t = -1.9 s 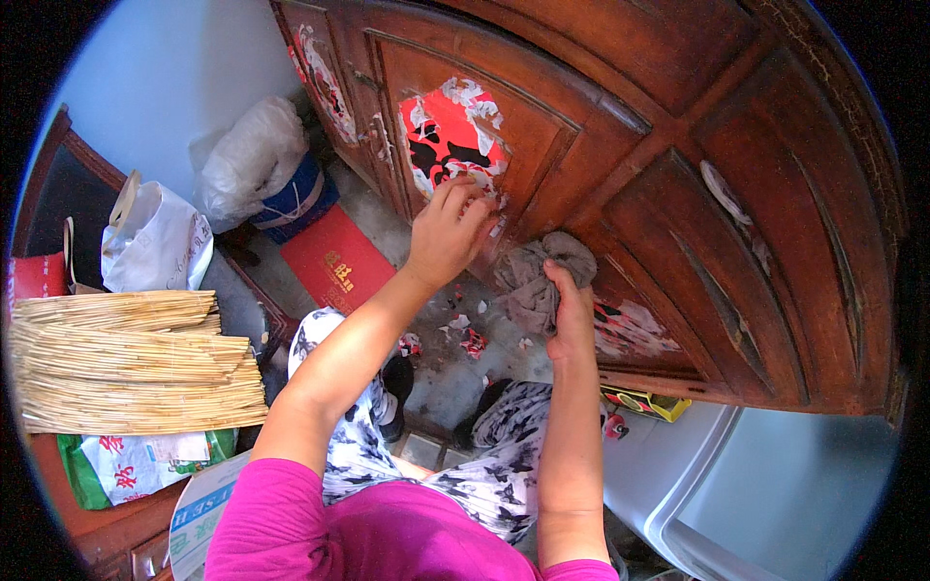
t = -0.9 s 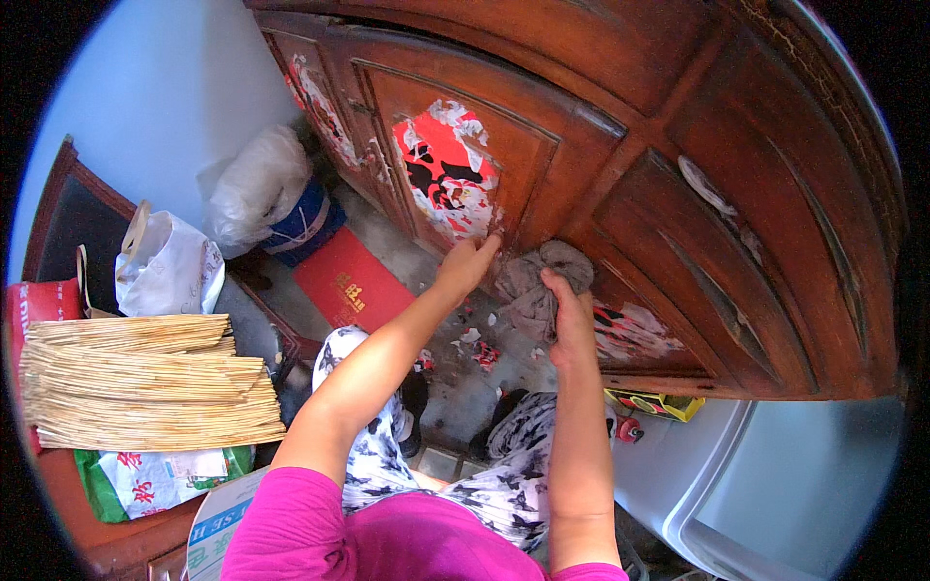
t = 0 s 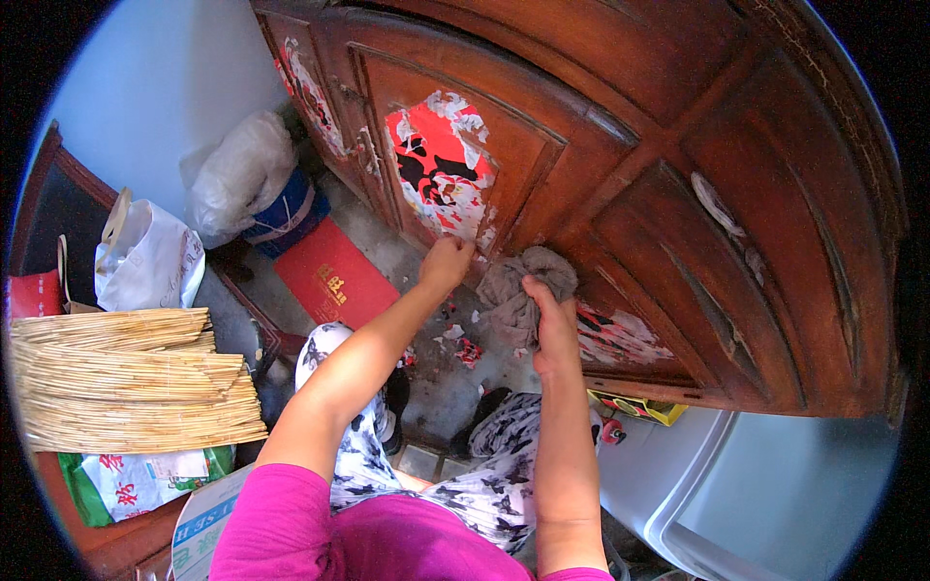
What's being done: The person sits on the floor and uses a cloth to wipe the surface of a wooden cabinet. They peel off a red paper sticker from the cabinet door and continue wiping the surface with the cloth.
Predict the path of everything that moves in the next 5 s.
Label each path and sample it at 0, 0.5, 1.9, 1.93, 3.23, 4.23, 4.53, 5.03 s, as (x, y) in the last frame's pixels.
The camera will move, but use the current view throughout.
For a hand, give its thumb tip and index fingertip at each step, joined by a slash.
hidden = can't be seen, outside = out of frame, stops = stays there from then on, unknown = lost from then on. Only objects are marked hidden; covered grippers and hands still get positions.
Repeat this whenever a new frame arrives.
gray cloth: (520, 292) (482, 278) (529, 205) (526, 220) (517, 221) (467, 336) (514, 296) (522, 318)
left hand: (472, 243)/(465, 256) (479, 251)/(492, 251) (524, 234)/(540, 208) (521, 245)/(538, 223) (501, 242)/(522, 220) (482, 329)/(489, 311) (501, 308)/(505, 284) (521, 314)/(507, 283)
right hand: (528, 276)/(529, 265) (508, 272)/(498, 250) (580, 274)/(574, 269) (583, 277)/(578, 272) (605, 294)/(598, 289) (546, 344)/(545, 337) (524, 341)/(526, 332) (547, 321)/(553, 319)

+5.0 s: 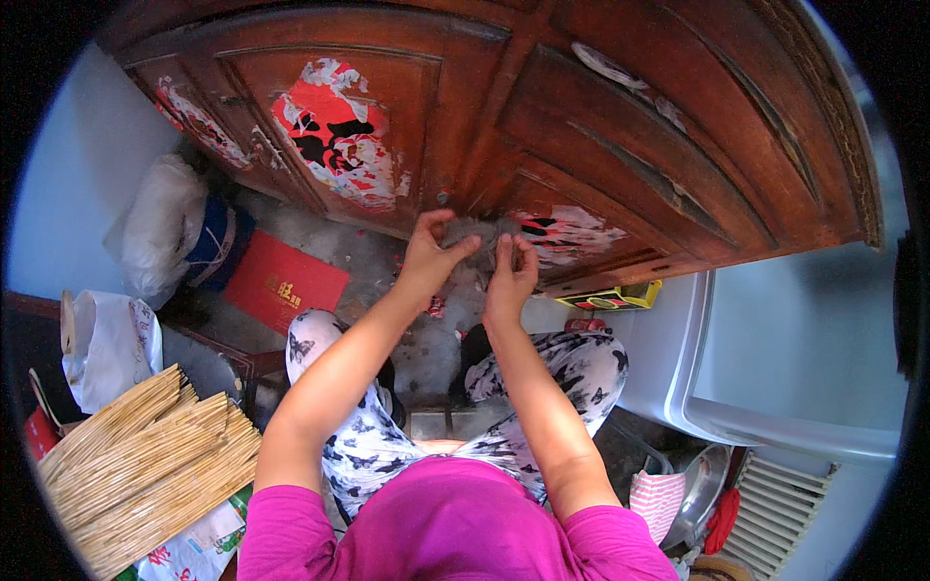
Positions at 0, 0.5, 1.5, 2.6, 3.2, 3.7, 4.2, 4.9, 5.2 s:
gray cloth: (477, 244) (474, 235) (478, 228) (470, 234) (436, 240) (429, 228) (430, 225) stops
left hand: (474, 240)/(450, 216) (461, 240)/(449, 226) (456, 227)/(452, 212) (460, 242)/(444, 216) (415, 218)/(437, 217) (406, 200)/(424, 197) (414, 195)/(430, 195) (414, 185)/(435, 186) (416, 183)/(434, 185)
right hand: (502, 238)/(508, 235) (479, 238)/(484, 238) (496, 230)/(498, 233) (492, 235)/(497, 238) (494, 243)/(488, 243) (488, 229)/(487, 233) stops

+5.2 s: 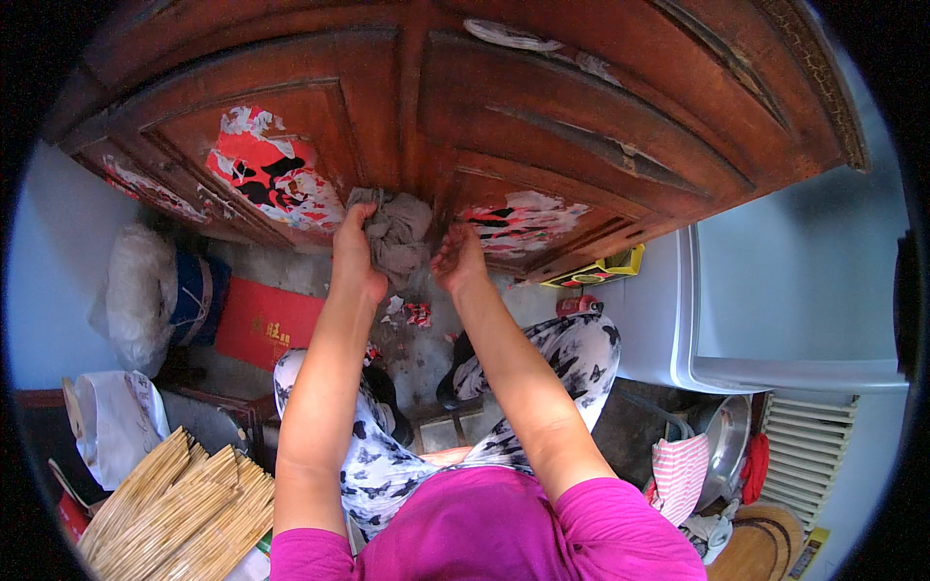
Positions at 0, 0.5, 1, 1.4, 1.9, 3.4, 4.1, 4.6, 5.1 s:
gray cloth: (394, 232) (396, 230) (393, 228) (396, 227) (396, 228) (400, 226) (401, 228) (413, 223) (419, 221)
small torn sticker scrap: hidden hidden (472, 228) (465, 255) (457, 287) stops
left hand: (369, 201)/(388, 198) (372, 202)/(390, 199) (372, 204)/(387, 199) (370, 200)/(389, 198) (375, 202)/(389, 200) (375, 200)/(385, 197) (371, 198)/(389, 196) (381, 197)/(390, 194) (401, 199)/(385, 193)
right hand: (456, 223)/(451, 228) (464, 257)/(457, 257) (471, 240)/(468, 233) (447, 293)/(442, 292) (491, 232)/(491, 222) (579, 216)/(572, 222) (586, 210)/(567, 213) (526, 233)/(518, 239) (536, 205)/(520, 209)

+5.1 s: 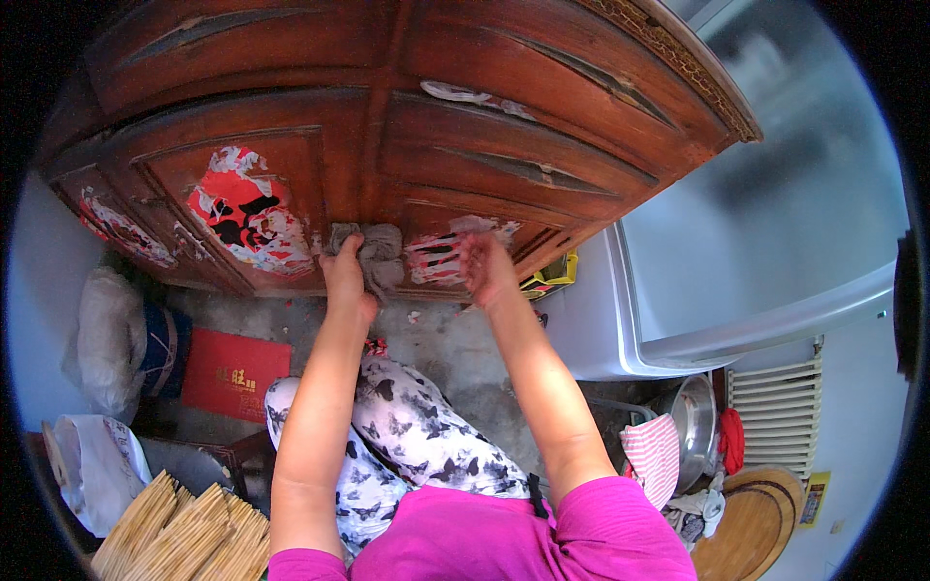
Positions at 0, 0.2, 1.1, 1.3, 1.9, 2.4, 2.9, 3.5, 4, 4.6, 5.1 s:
gray cloth: (375, 257) (389, 276) (471, 288) (509, 252) (427, 261) (378, 278) (341, 259) stops
left hand: (359, 238)/(342, 235) (375, 254)/(379, 247) (360, 254)/(363, 249) (358, 257)/(360, 249) (351, 261)/(350, 248) (374, 259)/(381, 262) (311, 234)/(332, 228) (318, 230)/(334, 227) (322, 229)/(334, 226) (324, 228)/(337, 226) (313, 230)/(329, 229)
right hand: (477, 232)/(463, 238) (430, 263)/(424, 259) (470, 302)/(476, 274) (491, 270)/(521, 246) (429, 283)/(424, 256) (393, 296)/(394, 268) (468, 265)/(466, 272) (462, 268)/(472, 272) (457, 269)/(466, 274) (467, 269)/(465, 272) (455, 274)/(454, 279)

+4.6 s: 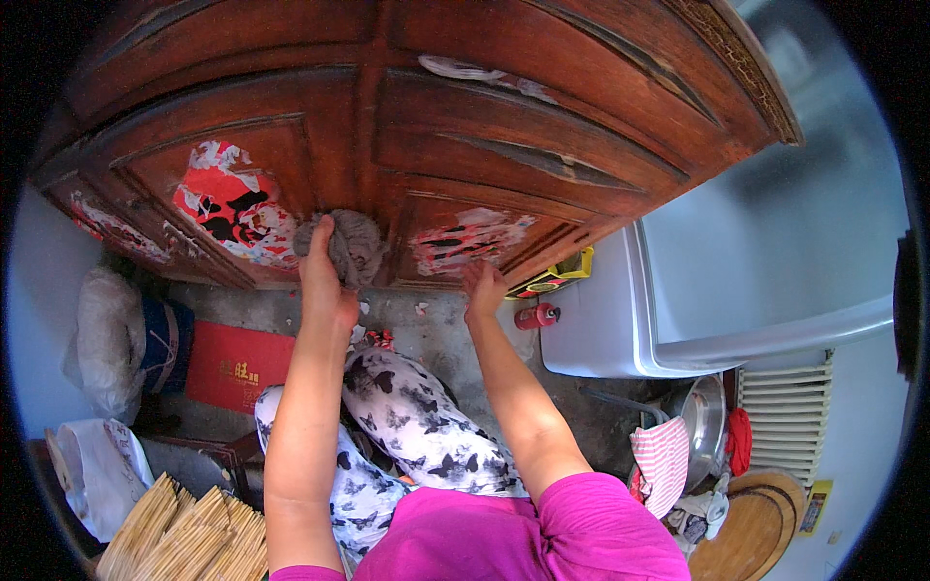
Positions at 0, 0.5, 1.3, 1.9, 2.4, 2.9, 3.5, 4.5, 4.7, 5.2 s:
small torn sticker scrap: hidden hidden (466, 267) (472, 267) (477, 266) (462, 287) (443, 312) stops
left hand: (326, 217)/(341, 214) (315, 220)/(334, 217) (324, 219)/(334, 217) (330, 217)/(337, 216) (332, 212)/(345, 213) (329, 216)/(341, 217) (329, 217)/(337, 219) (334, 216)/(337, 218) (337, 215)/(339, 218) (334, 229)/(321, 232)
right hand: (481, 258)/(479, 261) (468, 263)/(467, 268) (473, 261)/(471, 265) (456, 284)/(457, 289) (484, 261)/(484, 266) (453, 302)/(457, 305) (479, 265)/(473, 271) (472, 277)/(469, 278) (471, 279)/(467, 279) (409, 278)/(402, 275)

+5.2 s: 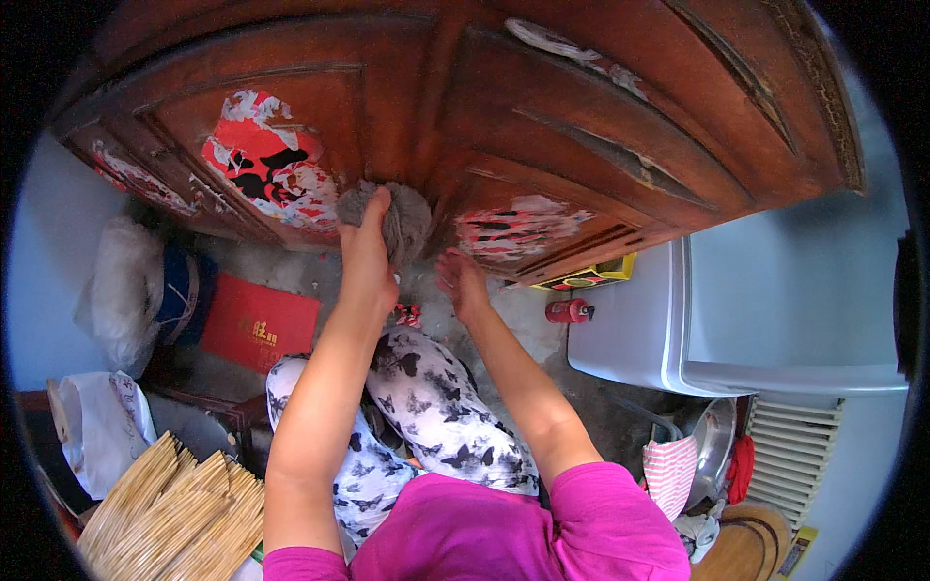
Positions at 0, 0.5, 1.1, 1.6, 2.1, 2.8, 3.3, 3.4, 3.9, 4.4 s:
gray cloth: (395, 222) (591, 264) (510, 219) (529, 228) (546, 228) (502, 223) (508, 216) (487, 224) (461, 200) (466, 227)
left hand: (385, 193)/(369, 194) (413, 203)/(382, 191) (406, 195)/(361, 175) (407, 209)/(363, 183) (409, 205)/(364, 182) (402, 205)/(367, 183) (397, 204)/(363, 187) (411, 197)/(381, 175) (390, 197)/(374, 184) (397, 194)/(380, 182)
right hand: (454, 253)/(447, 248) (620, 257)/(628, 253) (489, 242)/(468, 218) (497, 245)/(532, 213) (525, 237)/(564, 221) (484, 234)/(507, 209) (494, 244)/(495, 211) (487, 239)/(477, 218) (448, 218)/(432, 202) (465, 262)/(452, 237)

